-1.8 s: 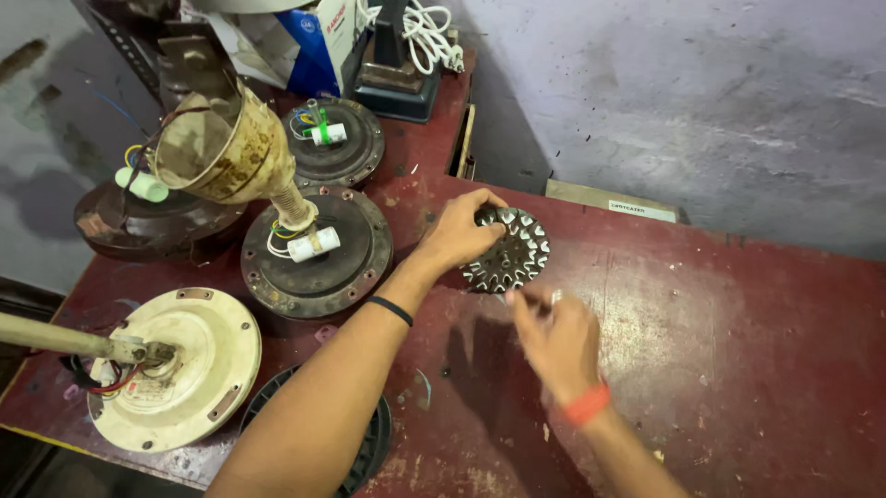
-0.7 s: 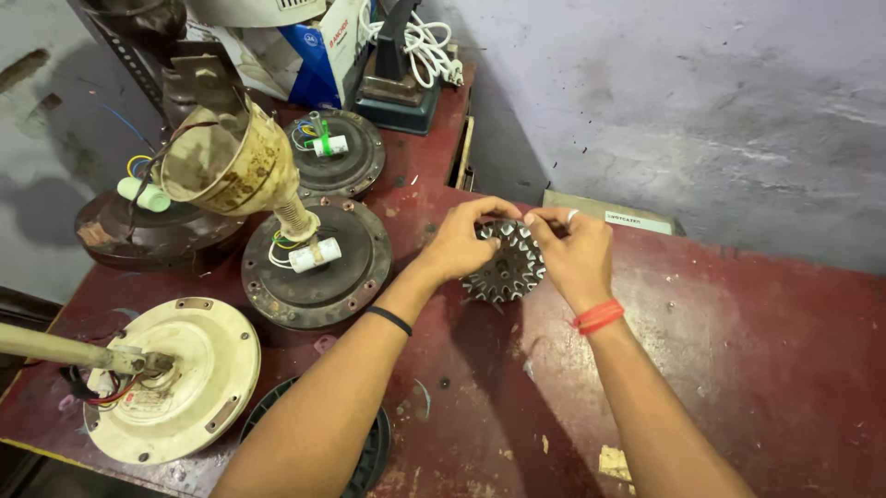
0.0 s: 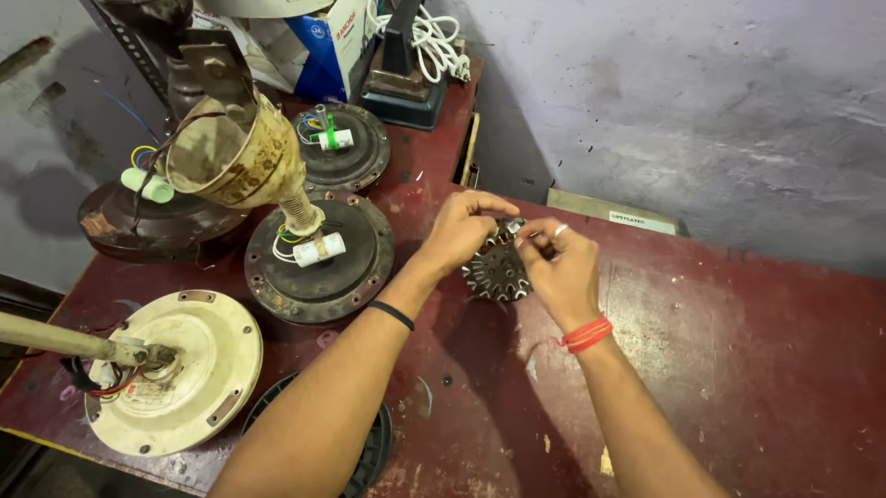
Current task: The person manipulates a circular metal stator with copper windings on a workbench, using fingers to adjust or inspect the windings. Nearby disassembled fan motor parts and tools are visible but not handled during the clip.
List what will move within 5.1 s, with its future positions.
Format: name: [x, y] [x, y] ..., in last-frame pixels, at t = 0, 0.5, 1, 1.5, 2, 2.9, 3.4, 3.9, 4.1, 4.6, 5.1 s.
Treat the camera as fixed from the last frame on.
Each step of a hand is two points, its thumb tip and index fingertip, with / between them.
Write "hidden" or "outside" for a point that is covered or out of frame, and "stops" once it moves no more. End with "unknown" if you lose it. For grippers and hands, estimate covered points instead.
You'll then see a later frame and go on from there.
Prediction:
left hand: [487, 227]/[511, 214] [486, 221]/[511, 215] [488, 224]/[497, 216] [507, 248]/[497, 222] [504, 247]/[498, 222] [495, 235]/[503, 217] [497, 246]/[500, 226] [497, 248]/[501, 229] [494, 248]/[503, 231] [495, 244]/[507, 227] [505, 238]/[503, 226]
right hand: [520, 238]/[519, 232] [503, 247]/[506, 243] [501, 251]/[506, 246] [535, 251]/[538, 245] [528, 268]/[529, 266] [532, 291]/[529, 287] [519, 253]/[523, 251] [520, 254]/[517, 241] [509, 255]/[509, 238] [517, 254]/[516, 239] [519, 250]/[517, 241]

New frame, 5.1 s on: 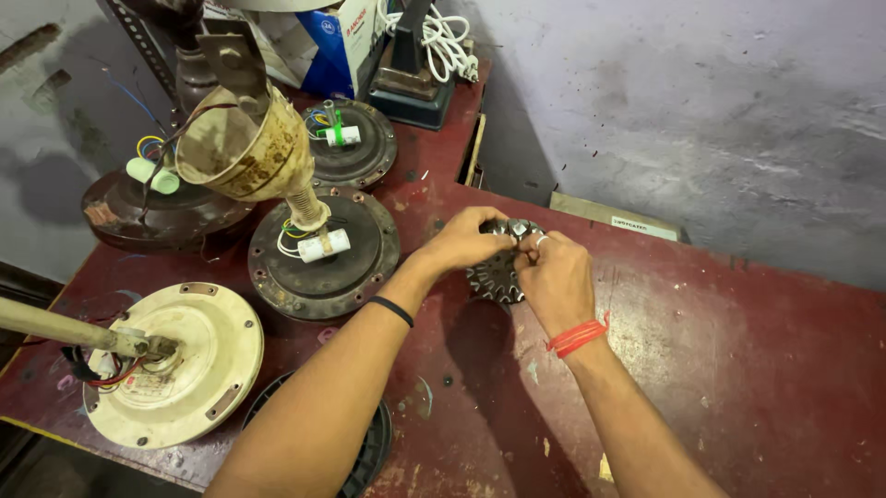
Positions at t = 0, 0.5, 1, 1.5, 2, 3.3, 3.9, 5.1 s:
left hand: [510, 240]/[508, 228] [510, 240]/[504, 224] [515, 253]/[511, 227] [517, 250]/[508, 227] [514, 246]/[502, 230] [519, 243]/[512, 223] [509, 243]/[510, 221] [494, 248]/[516, 256]
right hand: [525, 252]/[523, 243] [529, 252]/[535, 244] [534, 276]/[532, 275] [535, 303]/[529, 303] [524, 346]/[534, 352] [514, 265]/[518, 265] [501, 445]/[500, 441] [543, 238]/[539, 237]

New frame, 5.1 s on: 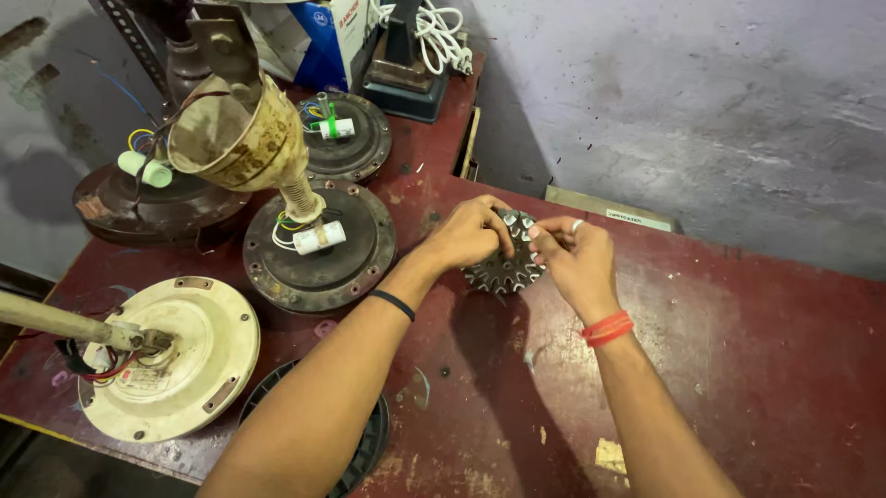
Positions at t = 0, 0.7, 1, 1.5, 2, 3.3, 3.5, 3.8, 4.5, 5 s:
left hand: [488, 243]/[510, 250] [487, 226]/[519, 215] [500, 227]/[518, 225] [498, 222]/[521, 215] [498, 227]/[519, 219] [485, 210]/[495, 196] [498, 227]/[504, 217] [508, 237]/[500, 216] [499, 249]/[493, 243] [499, 244]/[503, 238]
right hand: [536, 233]/[532, 231] [534, 210]/[541, 205] [536, 202]/[541, 199] [522, 232]/[526, 228] [512, 240]/[518, 233] [503, 250]/[505, 244] [507, 248]/[508, 246] [535, 251]/[540, 243] [532, 268]/[527, 272] [544, 304]/[540, 308]

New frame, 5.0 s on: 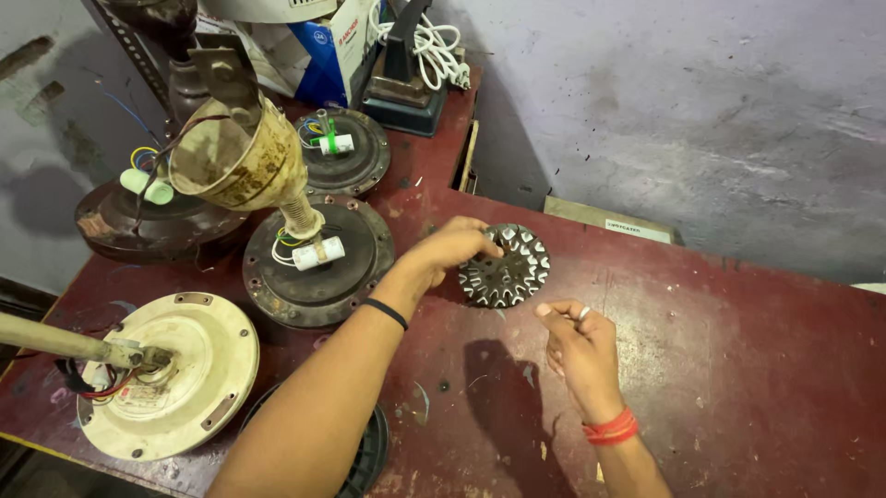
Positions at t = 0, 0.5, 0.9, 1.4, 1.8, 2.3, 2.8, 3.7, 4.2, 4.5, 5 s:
left hand: [498, 251]/[502, 245] [505, 250]/[510, 232] [504, 251]/[507, 236] [503, 249]/[498, 234] [495, 239]/[494, 220] [498, 238]/[518, 201] [503, 243]/[518, 207] [521, 261]/[510, 230] [508, 252]/[521, 212] [505, 248]/[527, 229] [499, 238]/[518, 225]
right hand: [543, 311]/[539, 315] [546, 331]/[542, 334] [543, 336]/[539, 338] [502, 384]/[497, 381] [525, 247]/[547, 194] [512, 242]/[519, 201] [512, 250]/[510, 210] [520, 295]/[525, 295] [544, 219]/[542, 218] [536, 219]/[535, 216] [544, 225]/[548, 220]

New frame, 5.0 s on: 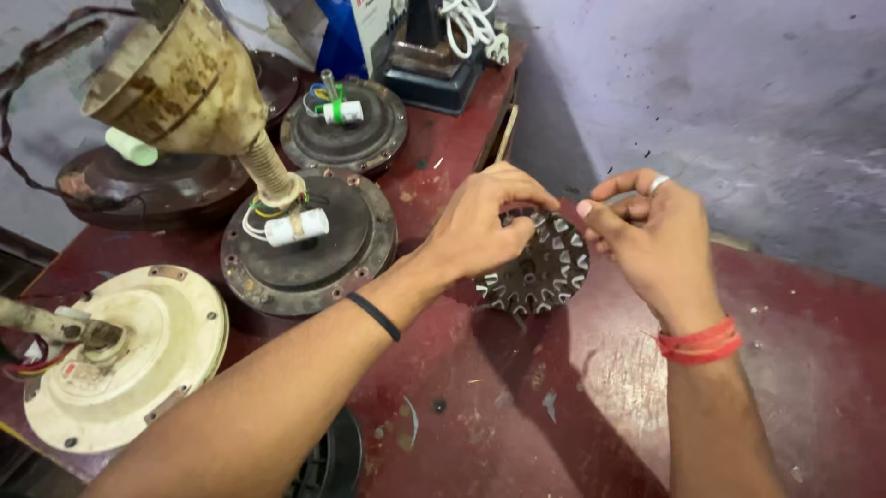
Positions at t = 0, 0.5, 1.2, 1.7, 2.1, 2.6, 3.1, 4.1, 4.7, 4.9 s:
left hand: [522, 220]/[549, 205] [512, 210]/[543, 201] [516, 202]/[523, 195] [522, 207]/[507, 231] [516, 202]/[517, 236] [522, 231]/[520, 247] [522, 220]/[522, 236] [527, 239]/[526, 249] [540, 249]/[541, 220] [536, 248]/[537, 220]
right hand: [585, 206]/[590, 201] [533, 253]/[543, 242] [530, 262]/[540, 258] [578, 245]/[571, 253] [556, 250]/[557, 267] [572, 278]/[575, 297] [581, 288]/[581, 313] [586, 338]/[601, 355] [556, 383]/[551, 386] [530, 424]/[524, 424]

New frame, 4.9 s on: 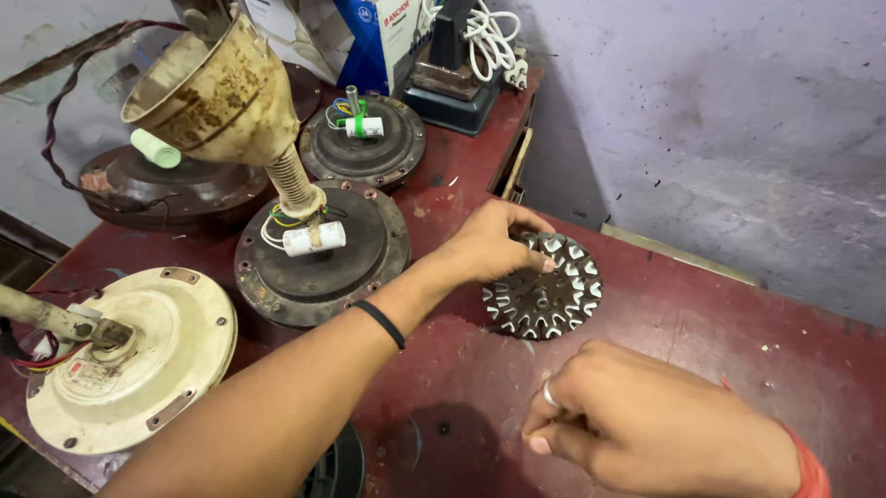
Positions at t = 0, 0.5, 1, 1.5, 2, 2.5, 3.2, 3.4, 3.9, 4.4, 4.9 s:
left hand: [548, 268]/[549, 240] [549, 261]/[554, 243] [551, 279]/[562, 238] [553, 250]/[573, 241] [542, 232]/[565, 229] [540, 217]/[551, 221] [537, 222]/[538, 220] [530, 213]/[531, 222] [545, 232]/[528, 261] [542, 268]/[534, 273] [545, 269]/[540, 264]
right hand: [541, 442]/[533, 442] [540, 286]/[563, 293] [586, 290]/[579, 294] [593, 227]/[600, 223] [562, 268]/[563, 256] [541, 272]/[547, 264] [543, 278]/[546, 271] [543, 282]/[544, 272] [583, 273]/[589, 262] [565, 293]/[569, 301] [592, 335]/[596, 340]

